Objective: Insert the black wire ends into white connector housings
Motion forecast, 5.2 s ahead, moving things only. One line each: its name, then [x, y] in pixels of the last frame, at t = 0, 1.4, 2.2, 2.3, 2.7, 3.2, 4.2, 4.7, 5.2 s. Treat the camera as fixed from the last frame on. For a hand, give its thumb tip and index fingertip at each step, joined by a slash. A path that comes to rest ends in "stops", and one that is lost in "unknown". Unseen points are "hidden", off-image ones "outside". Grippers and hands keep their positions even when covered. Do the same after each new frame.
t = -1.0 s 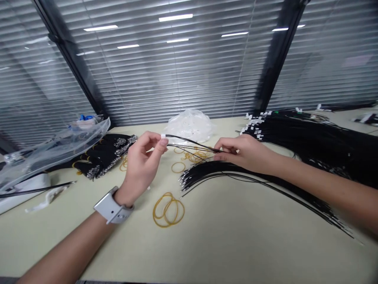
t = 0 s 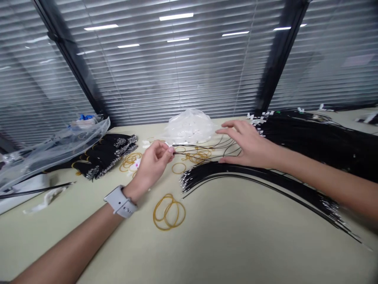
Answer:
white connector with black wires: [180, 148] [180, 148] [181, 160] [184, 163] [185, 174] [188, 174] [192, 177] stops
bundle of metal-tipped black wires: [263, 175] [263, 175] [254, 173] [252, 174] [256, 174] stops
left hand: [176, 146]/[171, 151] [171, 144]/[170, 150] [181, 158]/[179, 161] [185, 162]/[183, 165] [186, 175]/[188, 173] [194, 177]/[193, 174] [196, 179]/[198, 177] [198, 181]/[199, 178] [198, 183]/[199, 178]
right hand: [222, 160]/[217, 132] [225, 154]/[219, 156] [207, 181]/[207, 178] [211, 181]/[211, 182] [206, 182]/[206, 187] [208, 177]/[208, 180] [210, 176]/[208, 180] [211, 176]/[211, 180] [213, 176]/[212, 180]

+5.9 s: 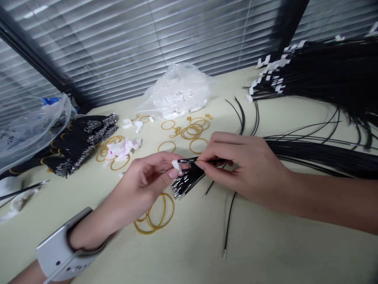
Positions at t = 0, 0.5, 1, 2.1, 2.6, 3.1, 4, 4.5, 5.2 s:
white connector with black wires: [178, 165] [181, 166] [182, 175] [181, 177] [181, 180] [186, 187] [180, 173] [182, 176] [186, 180]
single black wire: [194, 162] [194, 163] [193, 169] [196, 169] [196, 177] [196, 179] [189, 164] [189, 168] [190, 175]
left hand: [185, 174]/[188, 162] [186, 176]/[186, 158] [185, 182]/[190, 168] [187, 180]/[193, 174] [186, 183]/[193, 178] [194, 193]/[199, 183] [187, 176]/[193, 167] [188, 178]/[199, 171] [189, 185]/[201, 175]
right hand: [205, 162]/[204, 166] [207, 162]/[204, 165] [203, 170]/[202, 171] [211, 174]/[209, 177] [210, 180]/[206, 185] [210, 181]/[207, 188] [209, 169]/[195, 169] [206, 173]/[195, 173] [204, 179]/[194, 175]

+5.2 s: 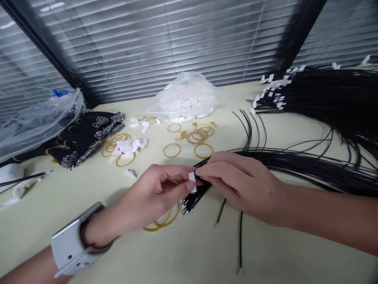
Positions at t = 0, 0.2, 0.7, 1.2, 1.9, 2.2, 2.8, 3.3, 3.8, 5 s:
white connector with black wires: [193, 181] [193, 182] [186, 164] [178, 160] [180, 162] [180, 161] [181, 162] [182, 163] [182, 164] [183, 167]
left hand: [196, 186]/[206, 177] [198, 188]/[209, 180] [192, 169]/[191, 159] [183, 161]/[183, 158] [186, 164]/[185, 159] [186, 166]/[186, 157] [187, 166]/[188, 158] [188, 164]/[188, 156] [189, 163]/[190, 157] [189, 169]/[191, 158]
right hand: [211, 181]/[202, 177] [213, 181]/[202, 181] [215, 185]/[210, 187] [212, 166]/[210, 172] [208, 167]/[206, 171] [209, 167]/[209, 171] [210, 168]/[211, 174] [209, 171]/[209, 175] [212, 172]/[210, 174] [213, 173]/[212, 177]

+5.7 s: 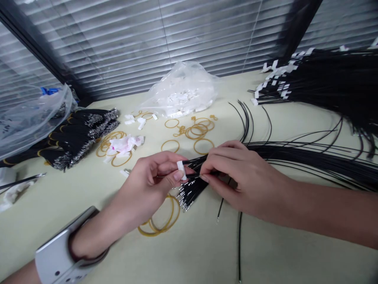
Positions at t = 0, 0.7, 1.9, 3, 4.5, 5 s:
white connector with black wires: [182, 169] [186, 171] [187, 170] [189, 168] hidden [355, 49]
left hand: [193, 171]/[189, 164] [195, 173]/[191, 172] [196, 171]/[195, 163] [197, 171]/[196, 158] [266, 171]/[260, 140] [271, 178]/[264, 149]
right hand: [209, 173]/[207, 178] [204, 176]/[204, 180] [212, 173]/[202, 177] [209, 176]/[205, 146] unknown

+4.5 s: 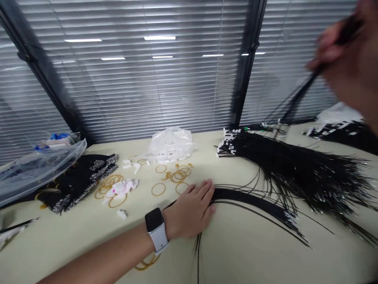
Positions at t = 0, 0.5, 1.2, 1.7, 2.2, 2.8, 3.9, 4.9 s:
small white connector housing: hidden hidden hidden hidden [166, 181] [163, 197] [168, 200] [169, 202]
left hand: [215, 207]/[217, 186] [217, 211]/[218, 192] [149, 172]/[145, 171] [146, 173]/[138, 172] [165, 181]/[170, 180] [167, 194]/[169, 195] [173, 202]/[168, 200] [173, 203]/[168, 201]

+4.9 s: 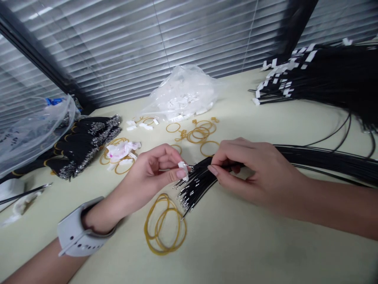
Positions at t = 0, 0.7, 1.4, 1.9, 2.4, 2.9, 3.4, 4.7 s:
small white connector housing: [183, 170] [184, 174] [186, 178] [192, 186] [194, 189] [186, 174] [188, 177] [193, 186]
single black wire: [205, 166] [204, 169] [205, 172] [201, 180] [200, 182] [204, 167] [203, 172] [203, 184]
left hand: [190, 172]/[182, 167] [191, 177]/[184, 169] [193, 181]/[186, 174] [197, 190]/[192, 183] [202, 194]/[198, 187] [194, 176]/[189, 170] [198, 180]/[192, 174] [202, 189]/[199, 188]
right hand: [217, 167]/[219, 171] [218, 169]/[218, 172] [217, 169]/[217, 174] [212, 177]/[212, 182] [209, 180]/[210, 186] [217, 169]/[213, 167] [217, 171]/[212, 171] [216, 184]/[213, 185]

